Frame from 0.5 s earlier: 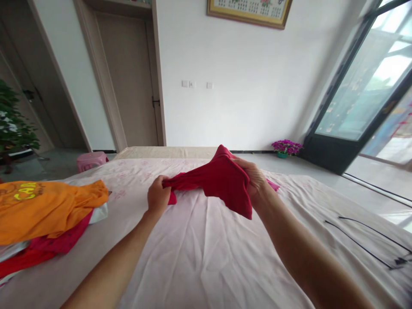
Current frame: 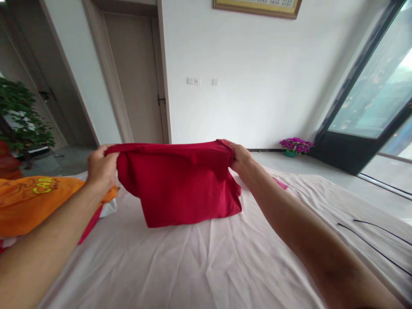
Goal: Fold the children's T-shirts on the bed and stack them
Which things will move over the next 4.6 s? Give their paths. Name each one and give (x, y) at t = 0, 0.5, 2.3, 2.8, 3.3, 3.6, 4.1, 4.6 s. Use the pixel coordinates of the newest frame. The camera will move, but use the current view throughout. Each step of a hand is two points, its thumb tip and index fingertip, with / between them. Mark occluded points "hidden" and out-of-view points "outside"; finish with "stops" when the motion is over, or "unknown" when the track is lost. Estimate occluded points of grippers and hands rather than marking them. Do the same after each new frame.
dark red T-shirt with white lettering: (182, 182) (183, 188) (181, 215) (183, 211) (180, 216) stops
left hand: (121, 150)/(117, 142) (142, 220)/(143, 211) unknown
right hand: (224, 143)/(227, 141) (223, 167)/(222, 168) (214, 170)/(214, 168) (161, 282)/(160, 260) (145, 300)/(141, 305) (137, 300)/(146, 280) (137, 293)/(146, 286) outside/(137, 308)

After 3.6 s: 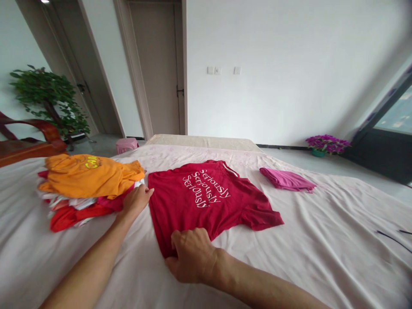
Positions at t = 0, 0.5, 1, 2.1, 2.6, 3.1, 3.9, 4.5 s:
dark red T-shirt with white lettering: (201, 200) (200, 200) (199, 201) (199, 207) (196, 206) (193, 206) (201, 205) (203, 215)
left hand: (153, 188)/(148, 192) (151, 191)/(148, 194) (147, 190)/(145, 193) (174, 268)/(192, 268) unknown
right hand: (170, 261)/(175, 248) (169, 257)/(175, 253) (159, 277)/(169, 268) (272, 219)/(268, 207) (243, 170)/(240, 169) (210, 161)/(207, 156) (229, 158)/(228, 156) (232, 188)/(230, 181)

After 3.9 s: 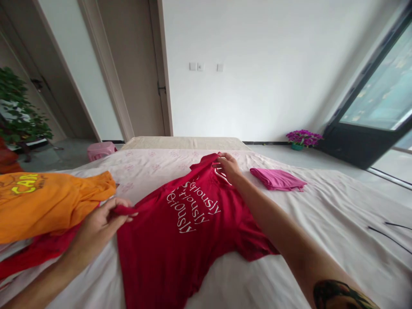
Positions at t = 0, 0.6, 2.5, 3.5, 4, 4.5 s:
dark red T-shirt with white lettering: (188, 221) (191, 238) (180, 201) (183, 201) (180, 198) (177, 202)
right hand: (218, 161)/(216, 158) (224, 196)/(220, 188) (239, 191)/(234, 183) (231, 183)/(229, 186) (235, 196)/(234, 189) (236, 205)/(229, 194)

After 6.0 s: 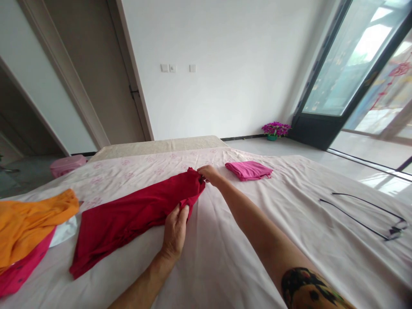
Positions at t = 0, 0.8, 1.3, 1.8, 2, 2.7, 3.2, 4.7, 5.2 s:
dark red T-shirt with white lettering: (142, 211) (146, 211) (148, 202) (148, 207) (147, 209) (143, 211) (146, 208) (135, 211) (136, 213)
left hand: (188, 206)/(194, 207) (209, 234)/(218, 222) (151, 220)/(159, 209) (122, 242)/(127, 238) (113, 238)/(121, 237) (108, 223)/(100, 212) (134, 232)/(144, 224) (158, 217)/(163, 210) (180, 232)/(180, 210)

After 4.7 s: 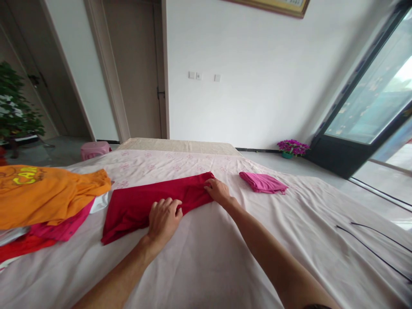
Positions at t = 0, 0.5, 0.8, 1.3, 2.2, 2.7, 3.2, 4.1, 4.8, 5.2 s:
dark red T-shirt with white lettering: (160, 197) (161, 200) (160, 200) (164, 198) (165, 200) (171, 199) (189, 193) (188, 195) (154, 204) (174, 203)
left hand: (179, 207)/(182, 202) (195, 225)/(197, 206) (191, 223)/(192, 202) (148, 213)/(151, 202) unknown
right hand: (206, 186)/(205, 183) (196, 202)/(193, 191) (201, 193)/(200, 185) (186, 208)/(186, 194) (186, 209)/(186, 195) (187, 208)/(186, 198) (191, 204)/(187, 199) (199, 195)/(193, 196) (185, 211)/(180, 207) (195, 198)/(191, 201)

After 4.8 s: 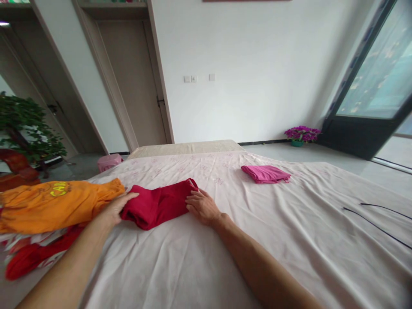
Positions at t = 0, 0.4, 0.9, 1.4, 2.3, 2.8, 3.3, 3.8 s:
dark red T-shirt with white lettering: (161, 203) (178, 200) (179, 194) (177, 197) (177, 191) (179, 193) (178, 194) (181, 197)
left hand: (142, 194)/(142, 192) (176, 186)/(172, 178) (184, 215)/(181, 197) (173, 216)/(177, 204) (171, 209)/(180, 202) (179, 211)/(188, 205) (185, 222)/(192, 210) (165, 207)/(176, 216)
right hand: (188, 206)/(184, 203) (196, 194)/(193, 197) (195, 200)/(190, 199) (195, 196)/(190, 196) (186, 184)/(185, 181) (192, 190)/(191, 182) (173, 189)/(176, 180) (188, 190)/(193, 181)

